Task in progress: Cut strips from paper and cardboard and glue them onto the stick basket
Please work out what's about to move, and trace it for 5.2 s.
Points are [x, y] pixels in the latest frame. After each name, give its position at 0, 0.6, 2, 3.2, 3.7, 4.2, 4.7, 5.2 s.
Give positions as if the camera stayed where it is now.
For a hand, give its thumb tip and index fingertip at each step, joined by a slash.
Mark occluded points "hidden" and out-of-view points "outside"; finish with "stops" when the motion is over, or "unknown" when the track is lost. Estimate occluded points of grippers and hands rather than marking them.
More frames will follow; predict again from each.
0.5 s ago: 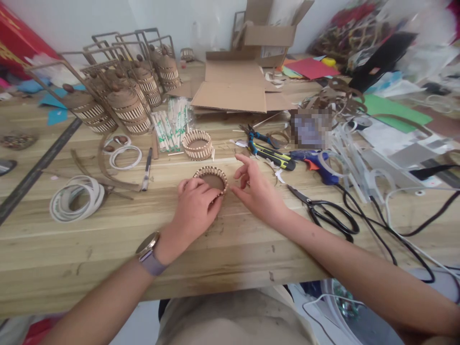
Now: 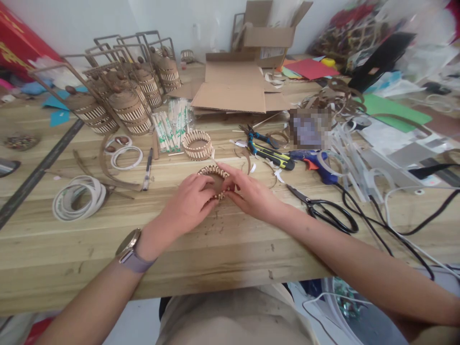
round stick basket: [214, 182] [214, 182] [214, 182] [213, 182] [211, 182] [212, 182] [197, 177] [195, 179]
left hand: [217, 198]/[217, 199] [216, 201]/[220, 193] [215, 195]/[217, 200] [216, 196]/[216, 200] [216, 196]/[215, 201] [210, 194]/[212, 199] [195, 188]/[202, 185] [273, 189]/[257, 154]
right hand: [228, 191]/[213, 164] [235, 190]/[235, 192] [232, 196]/[225, 194] [224, 192]/[224, 192] [224, 193]/[222, 191] [225, 188]/[223, 191] [263, 198]/[254, 190] [323, 202]/[321, 190]

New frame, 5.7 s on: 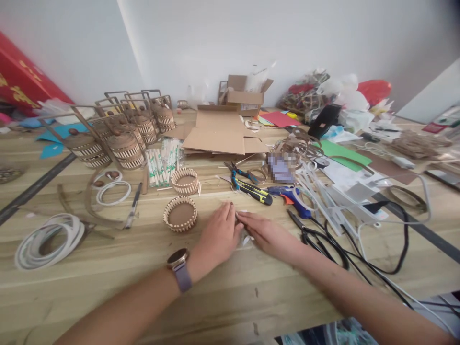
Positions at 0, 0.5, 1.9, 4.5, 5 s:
bunch of paper strip scraps: [245, 238] [244, 226] [242, 234] outside hidden
left hand: [241, 221]/[236, 207] [240, 201]/[237, 197] [246, 265]/[231, 214] outside [263, 311]/[270, 301]
right hand: [250, 223]/[235, 214] [247, 214]/[231, 214] [282, 195]/[280, 199] outside unknown

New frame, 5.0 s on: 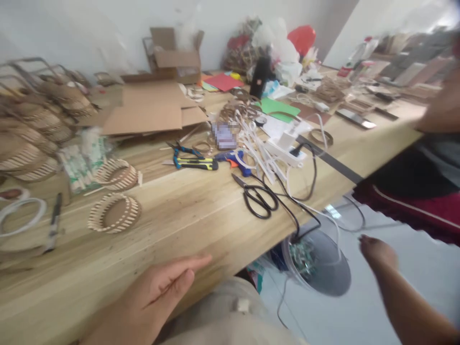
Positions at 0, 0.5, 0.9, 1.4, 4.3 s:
round stick basket: [114, 214] [114, 214] [132, 204] [125, 204] [125, 204]
large cardboard sheet: hidden hidden hidden [146, 120] [156, 108]
stack of flat cardboard: [147, 105] [147, 105] [147, 105] [138, 86] [135, 73]
left hand: [195, 273]/[210, 260] [126, 234]/[126, 216] [132, 218]/[138, 220] [91, 195]/[105, 192] [127, 91]/[134, 99]

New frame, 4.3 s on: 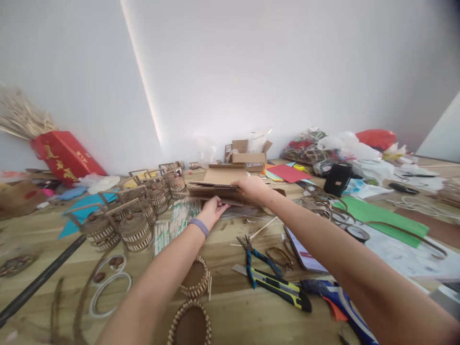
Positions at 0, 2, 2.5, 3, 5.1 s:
round stick basket: [190, 326] [227, 203] [223, 209] stops
round stick basket: [195, 277] [239, 196] [242, 203] stops
large cardboard sheet: [234, 204] hidden hidden outside [234, 340]
stack of flat cardboard: [226, 180] [225, 200] stops
right hand: [235, 192]/[234, 186] [229, 206]/[232, 198] [217, 306]/[208, 278] outside outside

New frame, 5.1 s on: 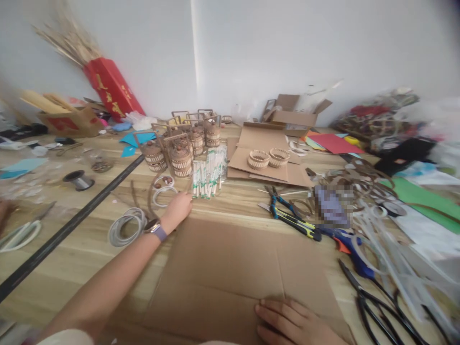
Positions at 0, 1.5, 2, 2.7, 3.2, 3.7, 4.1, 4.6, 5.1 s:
large cardboard sheet: [241, 283] [241, 283] [241, 283] [241, 283] [244, 256] [247, 249] [252, 247] stops
clear ruler: hidden hidden [267, 146] [280, 232] [251, 234] [259, 256] [257, 273] stops
right hand: outside/[256, 330] [291, 196]/[291, 189] [289, 155]/[292, 152] [327, 237]/[329, 249] [302, 251]/[300, 252] [311, 262]/[307, 264] [319, 287]/[306, 272] [333, 293]/[310, 272] [335, 293]/[310, 272]

